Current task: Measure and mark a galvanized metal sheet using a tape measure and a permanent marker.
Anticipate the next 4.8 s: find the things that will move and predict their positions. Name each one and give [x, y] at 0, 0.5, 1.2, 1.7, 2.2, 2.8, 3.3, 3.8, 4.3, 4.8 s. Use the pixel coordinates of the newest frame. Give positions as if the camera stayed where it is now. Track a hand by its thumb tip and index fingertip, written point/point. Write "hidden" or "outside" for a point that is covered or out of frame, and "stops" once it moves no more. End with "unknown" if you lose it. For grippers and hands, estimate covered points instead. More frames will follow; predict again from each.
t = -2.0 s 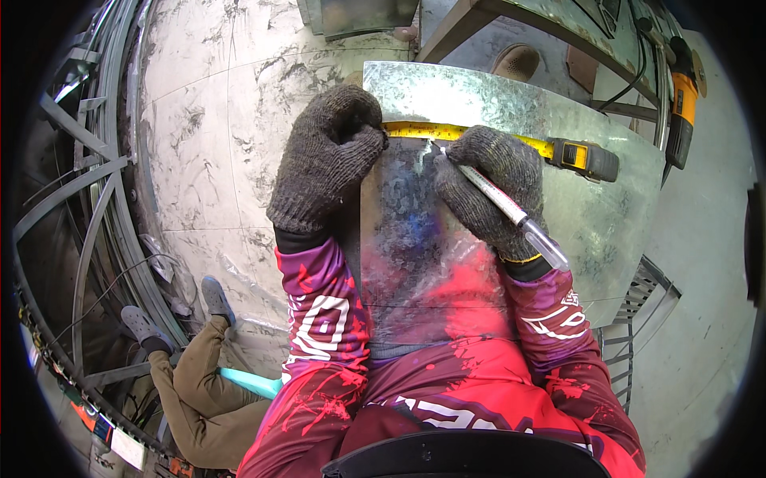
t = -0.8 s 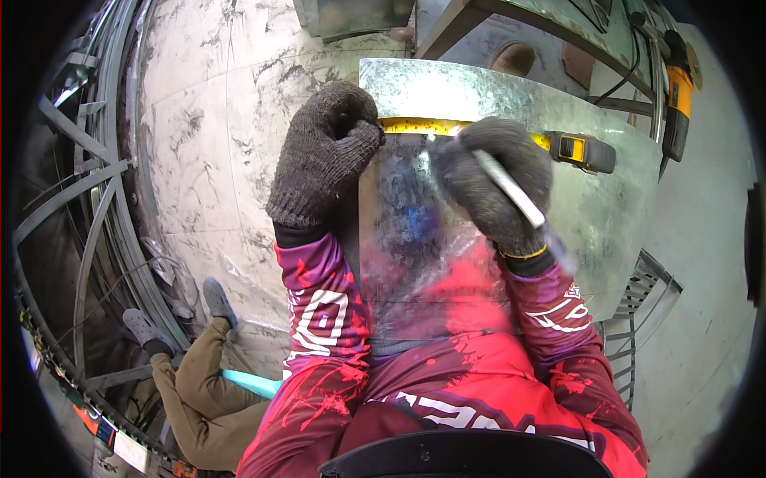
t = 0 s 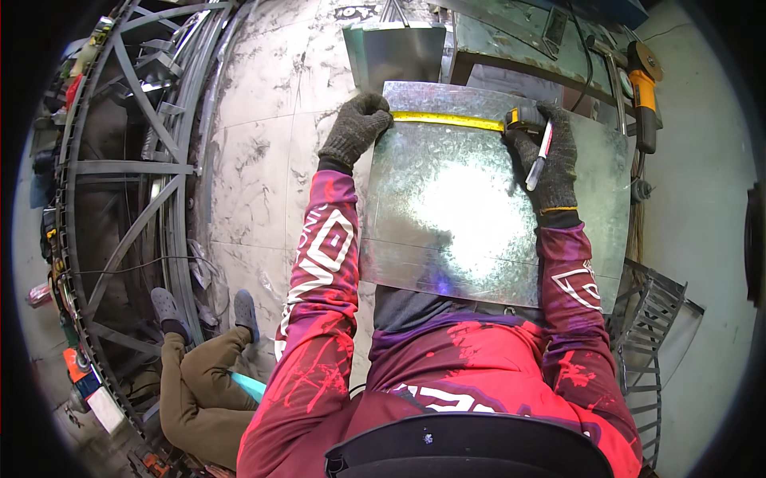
yellow and black tape measure: [525, 119] [535, 139] [546, 140] [548, 142] [562, 144] [559, 144] [552, 142] [551, 141] [546, 151] [561, 143]
white permanent marker: [541, 154] [553, 183] [572, 196] [575, 198] [576, 190] [567, 191] [562, 187] [560, 187] [561, 198] [574, 189]
left hand: [387, 117]/[386, 116] [394, 126]/[394, 119] [396, 131]/[398, 124] [409, 130]/[407, 127] [425, 128]/[419, 81] [422, 135]/[403, 83] [411, 129]/[396, 88] [396, 85]/[380, 72] [411, 111]/[408, 97] [417, 109]/[400, 93]
right hand: [511, 130]/[537, 107] [528, 145]/[553, 126] [540, 159]/[575, 133] [543, 159]/[578, 134] [550, 148]/[585, 135] [545, 149]/[580, 139] [540, 145]/[574, 136] [537, 145]/[572, 133] [537, 161]/[566, 141] [543, 148]/[579, 133]

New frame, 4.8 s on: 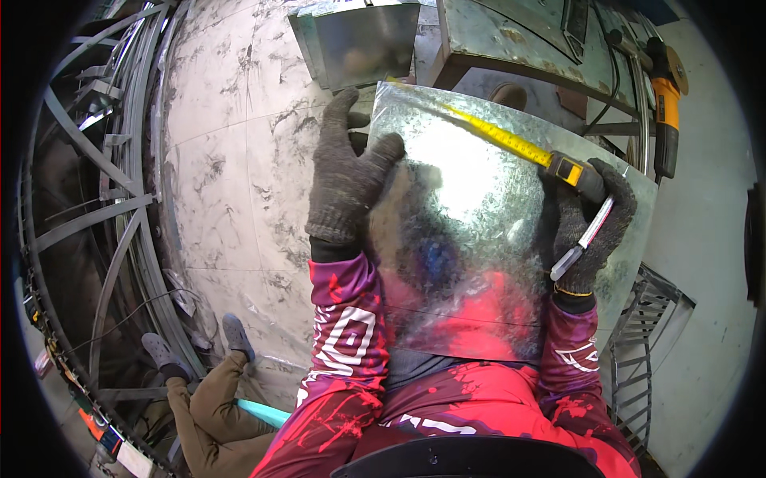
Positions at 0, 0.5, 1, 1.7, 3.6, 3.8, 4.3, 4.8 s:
white permanent marker: [586, 237] [580, 237] [571, 236] [564, 233] [592, 251] [591, 250] [594, 250] [625, 286]
left hand: [392, 130]/[367, 104] [414, 152]/[384, 94] [398, 142]/[364, 85] [386, 134]/[356, 83] [378, 148]/[368, 115] [379, 148]/[371, 116] [383, 151]/[383, 147] [390, 148]/[386, 147]
right hand: [553, 181]/[598, 165] [555, 179]/[600, 168] [546, 179]/[591, 169] [543, 177]/[585, 172] [559, 200]/[600, 175] [562, 198]/[601, 173] [565, 197]/[601, 172] [622, 237]/[653, 200]

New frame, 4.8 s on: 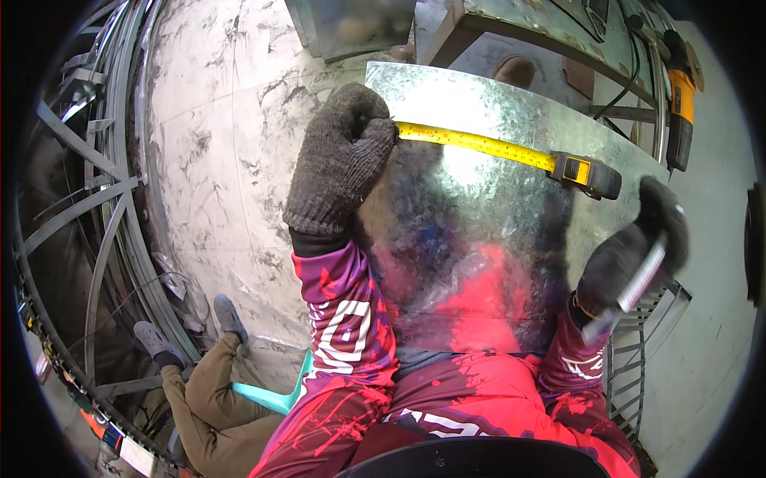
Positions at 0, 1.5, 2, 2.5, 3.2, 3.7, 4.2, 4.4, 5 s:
yellow and black tape measure: [585, 174] [586, 177] [585, 177] [586, 178] [585, 177] [586, 177] [571, 159] [538, 143] [601, 179]
white permanent marker: [634, 284] [500, 187] [500, 201] [500, 206] [496, 201] [501, 202] [617, 240] [599, 204] [618, 198]
left hand: [387, 120]/[382, 119] [413, 135]/[401, 123] [411, 137]/[401, 123] [414, 140]/[403, 127] [412, 137]/[401, 125] [415, 134]/[405, 125] [399, 128]/[383, 120] [367, 139]/[355, 135] [435, 131]/[425, 124]
right hand: [636, 233]/[668, 197] [453, 159]/[465, 136] [444, 177]/[455, 161] [440, 187]/[450, 167] [442, 178]/[452, 164] [445, 180]/[455, 166] [571, 206]/[622, 183] [556, 191]/[604, 156] [579, 174]/[619, 149]

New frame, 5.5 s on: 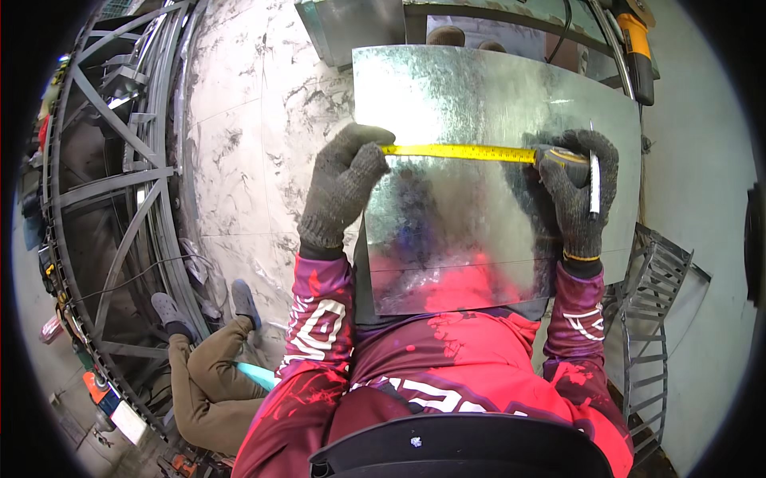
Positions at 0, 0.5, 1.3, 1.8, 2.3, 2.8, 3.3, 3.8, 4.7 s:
white permanent marker: [595, 182] [592, 176] [595, 170] [595, 175] [505, 169] [504, 176] [495, 182] [488, 188] [480, 194]
left hand: [382, 147]/[387, 134] [380, 146]/[377, 138] [397, 151]/[390, 146] [402, 152]/[396, 145] [398, 153]/[395, 143] [406, 151]/[398, 143] [406, 153]/[400, 145] [408, 152]/[399, 143] [415, 154]/[408, 144]
right hand: [541, 163]/[575, 134] [539, 158]/[569, 130] [547, 151]/[576, 127] [552, 151]/[579, 126] [458, 151]/[440, 137] [457, 161]/[462, 145] [447, 173]/[456, 151] [441, 179]/[451, 168] [438, 182]/[445, 170]

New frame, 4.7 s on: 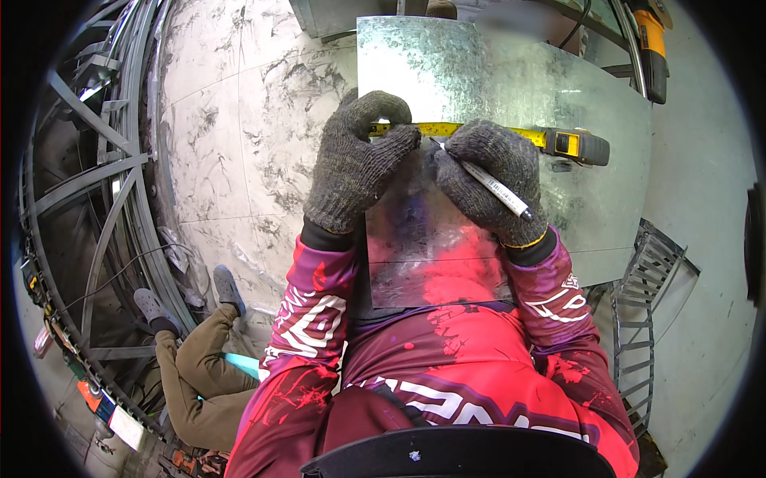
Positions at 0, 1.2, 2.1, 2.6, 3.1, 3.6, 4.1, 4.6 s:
yellow and black tape measure: [577, 146] [577, 146] [577, 146] [574, 143] [557, 210] [560, 210] [562, 205] [564, 205]
white permanent marker: [487, 182] [488, 183] [487, 180] [605, 167] [580, 231] [583, 232] [590, 226] [591, 227]
left hand: [412, 134]/[405, 122] [412, 132]/[405, 122] [411, 132]/[404, 123] [409, 128]/[400, 124] [402, 193]/[393, 183] [403, 188]/[396, 188] [407, 194]/[396, 185] [411, 193]/[398, 187]
right hand: [440, 166]/[449, 154] [439, 167]/[447, 157] [439, 165]/[447, 152] [563, 134]/[607, 112] [546, 198]/[574, 181] [548, 200]/[578, 186] [553, 197]/[584, 180] [552, 197]/[586, 176]

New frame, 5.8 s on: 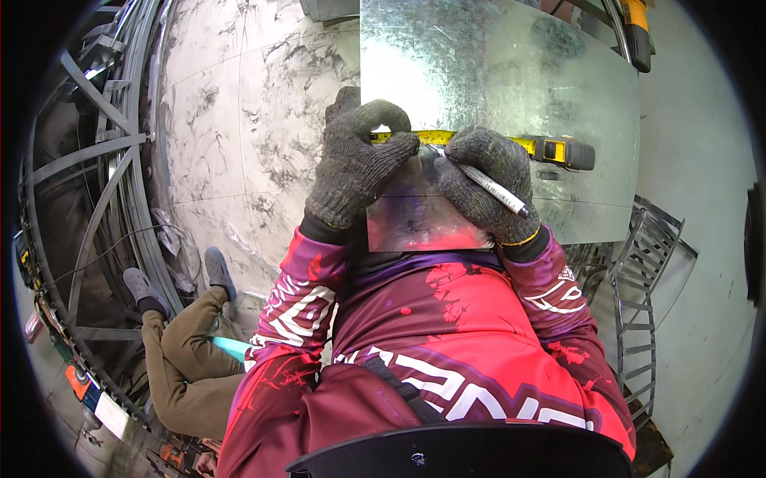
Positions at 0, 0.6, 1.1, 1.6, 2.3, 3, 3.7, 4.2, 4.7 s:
yellow and black tape measure: [564, 153] [565, 153] [564, 153] [565, 153] [564, 153] [564, 154] [561, 130] [541, 215] [536, 185]
white permanent marker: [486, 184] [480, 187] [479, 188] [480, 188] [478, 188] [487, 192] [595, 144] [574, 239] [576, 206]
left hand: [410, 138]/[404, 133] [410, 137]/[406, 132] [410, 139]/[404, 134] [411, 138]/[405, 133] [409, 137]/[402, 133] [409, 137]/[403, 133] [405, 97]/[399, 89] [387, 170]/[386, 162] [371, 154]/[377, 147]
right hand: [439, 170]/[449, 160] [437, 170]/[446, 164] [437, 171]/[444, 166] [430, 169]/[444, 165] [436, 172]/[443, 165] [444, 170]/[450, 160] [555, 114]/[583, 103] [540, 207]/[571, 195] [541, 167]/[566, 156]

